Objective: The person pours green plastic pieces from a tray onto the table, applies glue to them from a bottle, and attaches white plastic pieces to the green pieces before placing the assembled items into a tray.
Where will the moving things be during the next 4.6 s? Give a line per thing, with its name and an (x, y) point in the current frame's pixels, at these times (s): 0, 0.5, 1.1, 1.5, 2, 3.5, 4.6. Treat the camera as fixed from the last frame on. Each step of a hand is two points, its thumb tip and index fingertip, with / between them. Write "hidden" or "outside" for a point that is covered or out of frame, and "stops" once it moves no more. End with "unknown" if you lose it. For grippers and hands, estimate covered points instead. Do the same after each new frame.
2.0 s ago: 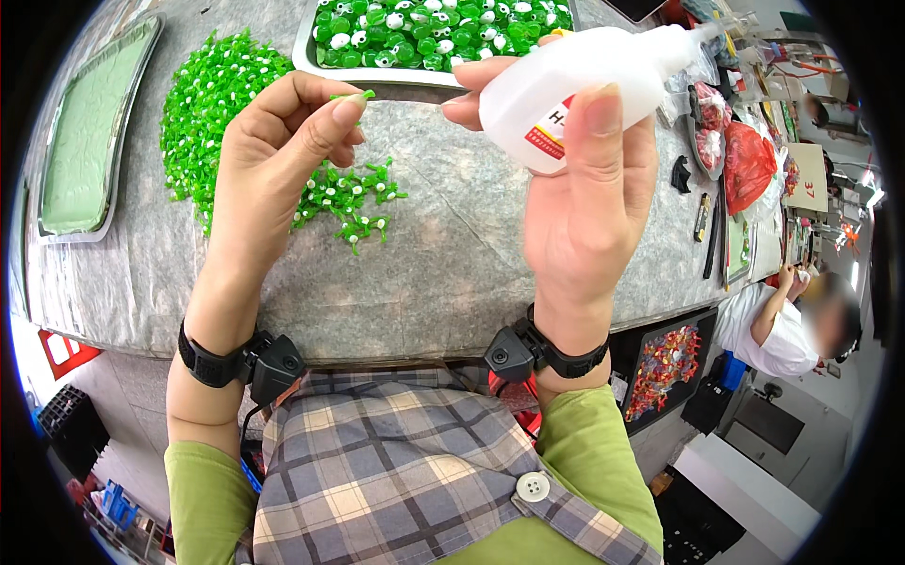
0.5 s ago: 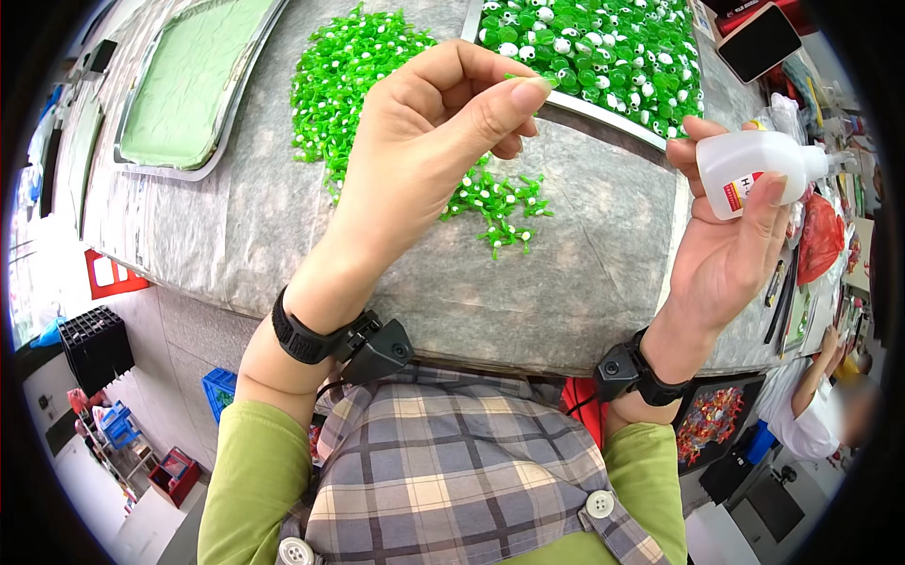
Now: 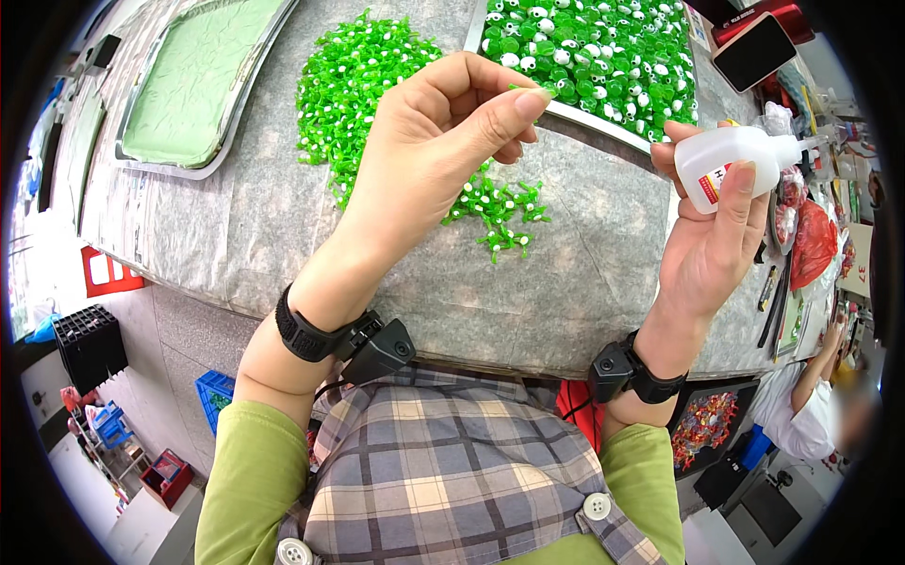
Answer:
white glue bottle with red label: (733, 165) (716, 145) (741, 153) (742, 190) (714, 230) (719, 217) (761, 156)
small green plastic toy body: (542, 92) (537, 92) (554, 151) (534, 164) (540, 168) (541, 165) (529, 157)
left hand: (532, 96)/(536, 96) (523, 92)/(534, 87) (536, 138)/(550, 133) (508, 153)/(532, 151) (515, 160)/(529, 163) (519, 154)/(523, 166) (509, 152)/(516, 138)
right hand: (755, 169)/(725, 123) (722, 152)/(702, 112) (772, 172)/(763, 131) (756, 212)/(763, 165) (723, 267)/(735, 194) (732, 240)/(734, 188) (767, 164)/(767, 151)

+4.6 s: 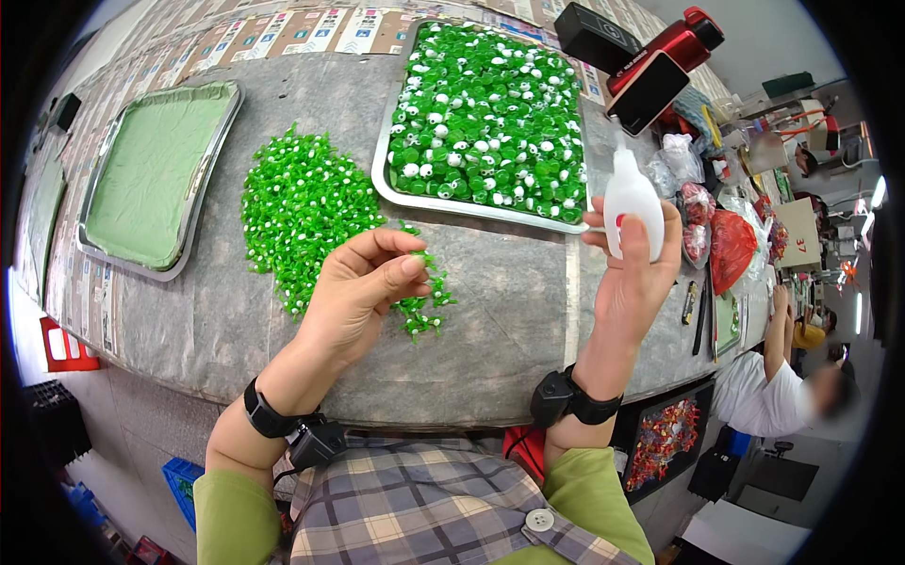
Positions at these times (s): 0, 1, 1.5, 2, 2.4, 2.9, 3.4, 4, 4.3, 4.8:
small green plastic toy body: (426, 260) (421, 249) (430, 256) (429, 261) (436, 278) (440, 290) (336, 201) (165, 217) stops
round green and white toy head: hidden (530, 182) (462, 253) (447, 258) (450, 275) (450, 285) (348, 193) (168, 212) stops
small green plastic toy body: hidden hidden hidden hidden hidden hidden (446, 279) (457, 280) (444, 264) (414, 267)
left hand: (409, 259)/(414, 245) (406, 248)/(412, 239) (414, 254)/(420, 246) (417, 263)/(418, 253) (430, 286)/(428, 274) (434, 295)/(429, 283) (328, 207)/(326, 200) (371, 258)/(379, 227) (430, 265)/(437, 252) (396, 261)/(411, 248)
right hand: (632, 218)/(638, 201) (532, 186)/(543, 177) (470, 264)/(476, 236) (455, 272)/(459, 244) (460, 282)/(459, 258) (461, 286)/(443, 265) (465, 276)/(468, 265) (466, 282)/(470, 274) (517, 244)/(522, 236) (615, 220)/(632, 214)

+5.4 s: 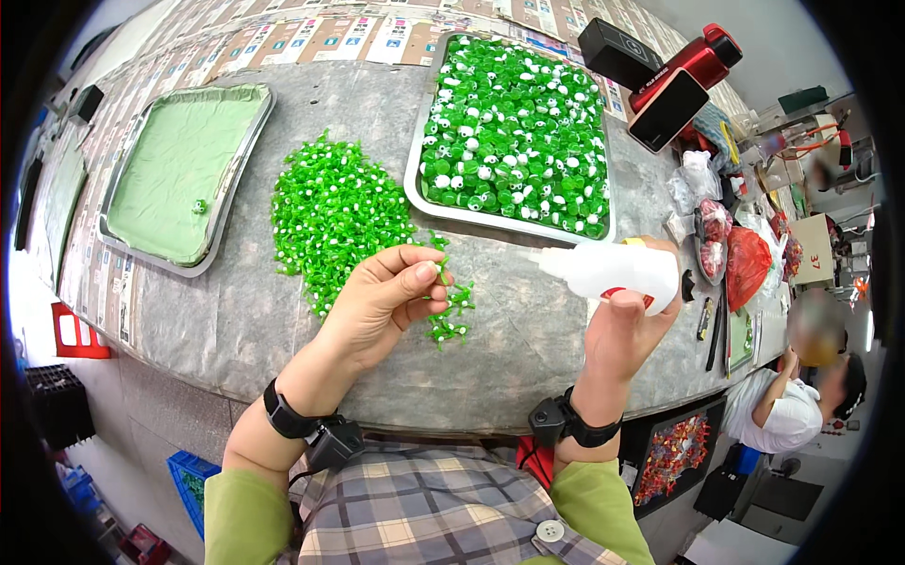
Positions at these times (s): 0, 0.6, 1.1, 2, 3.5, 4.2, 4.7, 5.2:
white glue bottle with red label: (617, 274) (568, 284) (576, 281) (567, 283) (648, 251) stops
small green plastic toy body: (441, 267) (445, 273) (446, 271) hidden (439, 270) (434, 260) (447, 270) (454, 293)
round green and white toy head: hidden hidden hidden hidden (511, 228) (456, 275) (463, 275) (468, 292)
right hand: (623, 289)/(639, 239) (556, 310)/(591, 261) (569, 302)/(599, 256) (569, 297)/(591, 259) (527, 233)/(526, 202) (462, 285)/(459, 257) (472, 285)/(469, 256) (473, 297)/(482, 272)

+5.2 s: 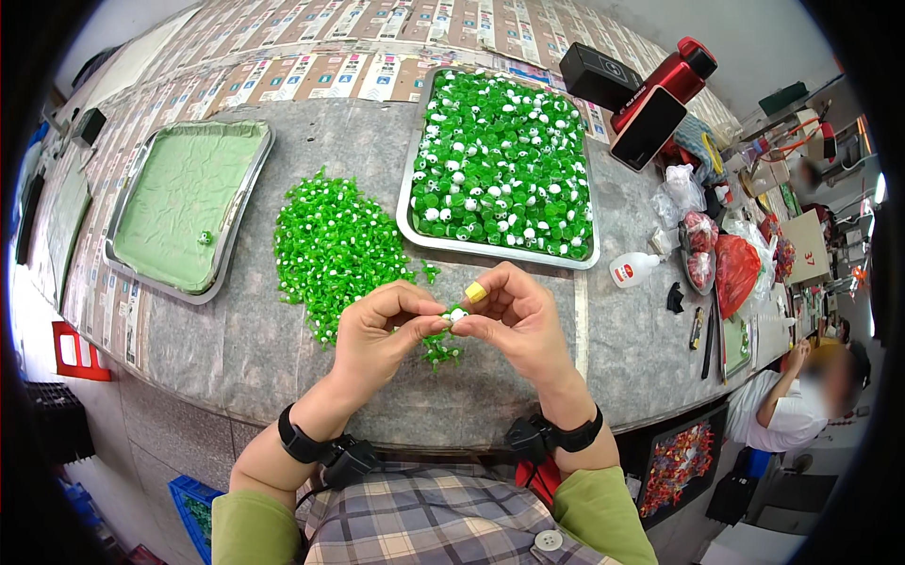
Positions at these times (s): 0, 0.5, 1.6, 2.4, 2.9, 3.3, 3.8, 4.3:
white glue bottle with red label: (632, 268) (632, 268) (632, 268) (632, 268) (645, 254) (569, 281) (551, 307) (555, 305)
small green plastic toy body: (445, 316) (452, 327) (202, 231) stops
round green and white toy head: (457, 315) (463, 325) (205, 223) stops
small green plastic toy body: hidden hidden (456, 319) (433, 281) (440, 306) (432, 298) stops
left hand: (439, 320)/(439, 311) (447, 334)/(442, 323) (202, 225)/(195, 222) (429, 295)/(435, 283) (427, 305)/(431, 295) (420, 295)/(425, 292) stops
right hand: (463, 320)/(471, 297) (469, 328)/(462, 308) (469, 328)/(476, 314) (676, 261)/(690, 255) (629, 257)/(637, 240) (562, 301)/(577, 261) (538, 329)/(569, 286) (548, 323)/(574, 278)

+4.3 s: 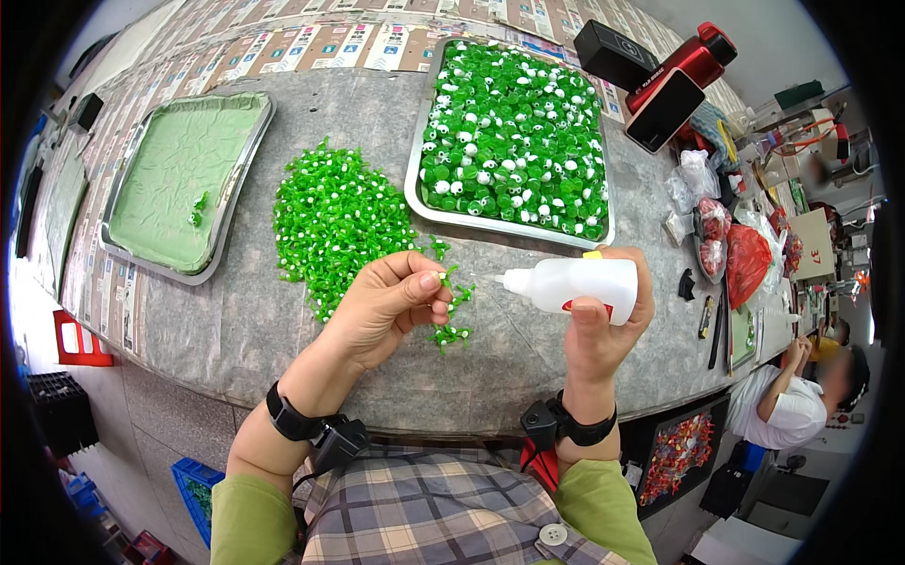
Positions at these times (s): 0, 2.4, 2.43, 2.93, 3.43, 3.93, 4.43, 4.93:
white glue bottle with red label: (577, 288) (646, 257) stops
small green plastic toy body: (445, 275) (445, 275) (443, 275) (452, 287) (450, 283) (450, 277) (450, 285) (457, 294)
round green and white toy head: hidden (549, 216) (541, 221) (466, 288) (465, 279) (464, 274) (462, 283) (470, 293)
left hand: (430, 274)/(437, 275) (433, 273)/(436, 262) (430, 275)/(433, 264) (440, 283)/(443, 271) (434, 277)/(436, 267) (436, 280)/(438, 269) (442, 290)/(439, 279) (453, 302)/(449, 292)
right hand: (571, 308)/(596, 260) (546, 226)/(558, 213) (535, 236)/(547, 219) (474, 299)/(476, 269) (474, 291)/(468, 265) (471, 290)/(469, 264) (470, 295)/(469, 273) (476, 301)/(463, 274)

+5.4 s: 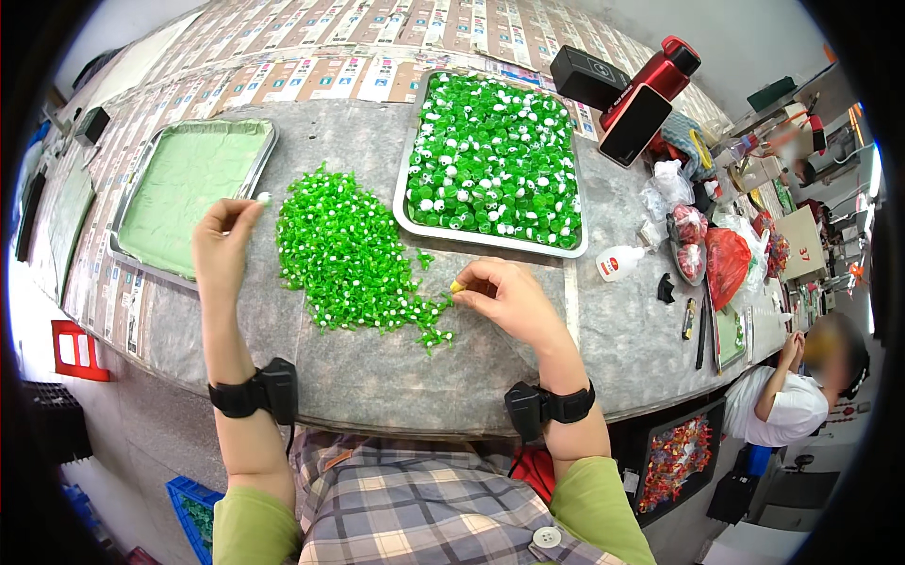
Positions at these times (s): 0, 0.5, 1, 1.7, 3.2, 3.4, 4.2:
white glue bottle with red label: (619, 261) (619, 261) (619, 261) (628, 236) (537, 284) (534, 283) (548, 281)
small green plastic toy body: (259, 205) (218, 215) stops
round green and white toy head: (264, 198) (221, 210) stops
small green plastic toy body: (447, 298) (448, 299) (442, 293) (429, 286) hidden (427, 280) (423, 275)
left hand: (258, 209)/(255, 212) (345, 255)/(346, 240) (440, 304)/(449, 279) (415, 282)/(421, 276) unknown
right hand: (462, 297)/(466, 285) (458, 301)/(466, 286) (546, 258)/(544, 249) (619, 236)/(621, 223) (523, 304)/(559, 266) (523, 302)/(557, 265) (541, 296)/(568, 266)

